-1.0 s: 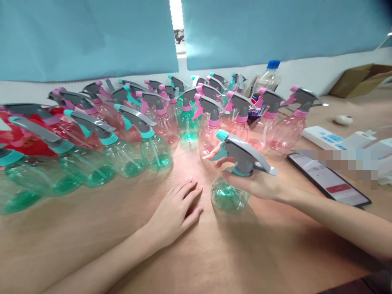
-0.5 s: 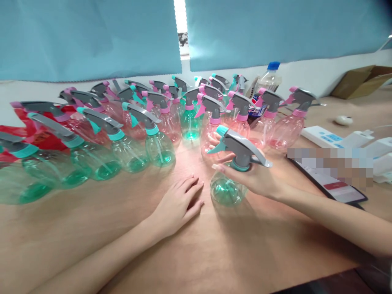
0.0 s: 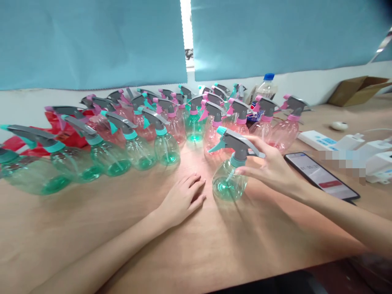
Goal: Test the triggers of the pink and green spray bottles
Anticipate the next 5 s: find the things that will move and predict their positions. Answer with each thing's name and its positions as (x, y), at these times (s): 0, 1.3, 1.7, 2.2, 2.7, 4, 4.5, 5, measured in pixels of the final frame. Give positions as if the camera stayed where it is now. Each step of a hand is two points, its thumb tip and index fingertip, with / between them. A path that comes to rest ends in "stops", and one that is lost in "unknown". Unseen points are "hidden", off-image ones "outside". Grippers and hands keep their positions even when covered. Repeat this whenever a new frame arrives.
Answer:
green spray bottle: (232, 170) (191, 140) stops
pink spray bottle: (213, 132) (213, 132) (213, 132) (213, 132) (217, 133) (246, 182) (237, 172) (235, 169)
left hand: (204, 195)/(206, 182) (185, 195)/(195, 188) (187, 188)/(197, 181) (200, 179)/(209, 177) (204, 175)/(209, 166) (248, 213)/(240, 170) (212, 205)/(214, 178) (209, 199)/(208, 179)
right hand: (232, 170)/(233, 141) (188, 144)/(195, 132) (187, 144)/(196, 128) (216, 141)/(224, 127) (210, 139)/(220, 130) (230, 176)/(227, 154) (233, 169)/(218, 163) (233, 166)/(227, 161)

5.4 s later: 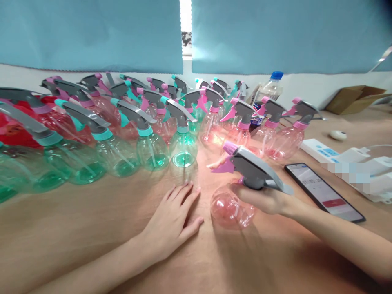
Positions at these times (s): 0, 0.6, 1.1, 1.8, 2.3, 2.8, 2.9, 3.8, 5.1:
right hand: (236, 185)/(228, 179) (231, 185)/(205, 154) (231, 182)/(204, 172) (232, 183)/(205, 163) (234, 186)/(209, 171) (236, 184)/(232, 182) (235, 182)/(230, 180) (230, 181)/(207, 158) (233, 184)/(206, 162)

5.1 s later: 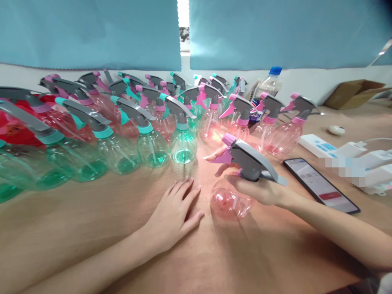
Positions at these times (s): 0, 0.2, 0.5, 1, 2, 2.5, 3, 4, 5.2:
right hand: (232, 178)/(205, 157) (232, 177)/(206, 159) (233, 175)/(226, 170) (234, 175)/(222, 169) (229, 175)/(206, 153) (228, 174)/(209, 158) (226, 172)/(207, 153) (234, 178)/(217, 168) (230, 173)/(207, 151)

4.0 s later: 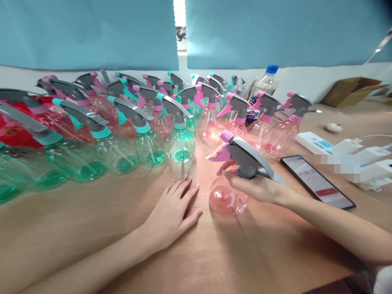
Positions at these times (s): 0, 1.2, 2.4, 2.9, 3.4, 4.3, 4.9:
right hand: (230, 176)/(214, 167) (226, 171)/(203, 150) (223, 170)/(208, 154) (227, 170)/(210, 155) (228, 170)/(231, 170) (225, 170)/(208, 157) (221, 187)/(218, 160)

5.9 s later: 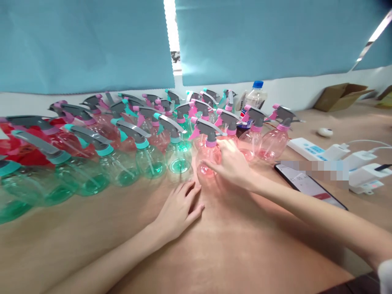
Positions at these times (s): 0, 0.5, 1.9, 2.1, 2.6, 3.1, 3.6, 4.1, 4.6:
pink spray bottle: (209, 152) (203, 146) stops
pink spray bottle: (230, 136) (230, 136) (237, 154) (240, 168) (218, 195) (221, 209) (225, 197) (226, 188) (227, 187)
left hand: (202, 205)/(202, 190) (203, 201)/(203, 187) (219, 193)/(221, 186) (222, 195)/(221, 179) (220, 222)/(210, 180) (214, 239)/(216, 192) (201, 224)/(206, 196) (197, 218)/(200, 196) (197, 218)/(199, 196)
right hand: (202, 161)/(211, 144) (196, 153)/(206, 134) (233, 156)/(239, 143) (237, 174)/(239, 156) (215, 205)/(222, 190) (203, 225)/(186, 183) (216, 190)/(200, 173) (221, 180)/(202, 164) (225, 179)/(231, 179)

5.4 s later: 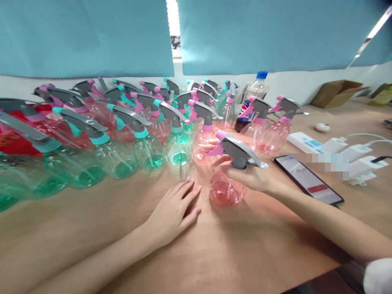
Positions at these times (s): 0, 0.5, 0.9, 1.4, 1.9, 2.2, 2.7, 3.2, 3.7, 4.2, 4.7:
right hand: (223, 168)/(209, 154) (223, 169)/(209, 162) (223, 168)/(207, 157) (225, 170)/(208, 160) (225, 169)/(216, 166) (227, 173)/(223, 170) (229, 173)/(224, 171) (223, 174)/(201, 156) (222, 174)/(199, 153) (223, 173)/(201, 153) (224, 174)/(202, 152)

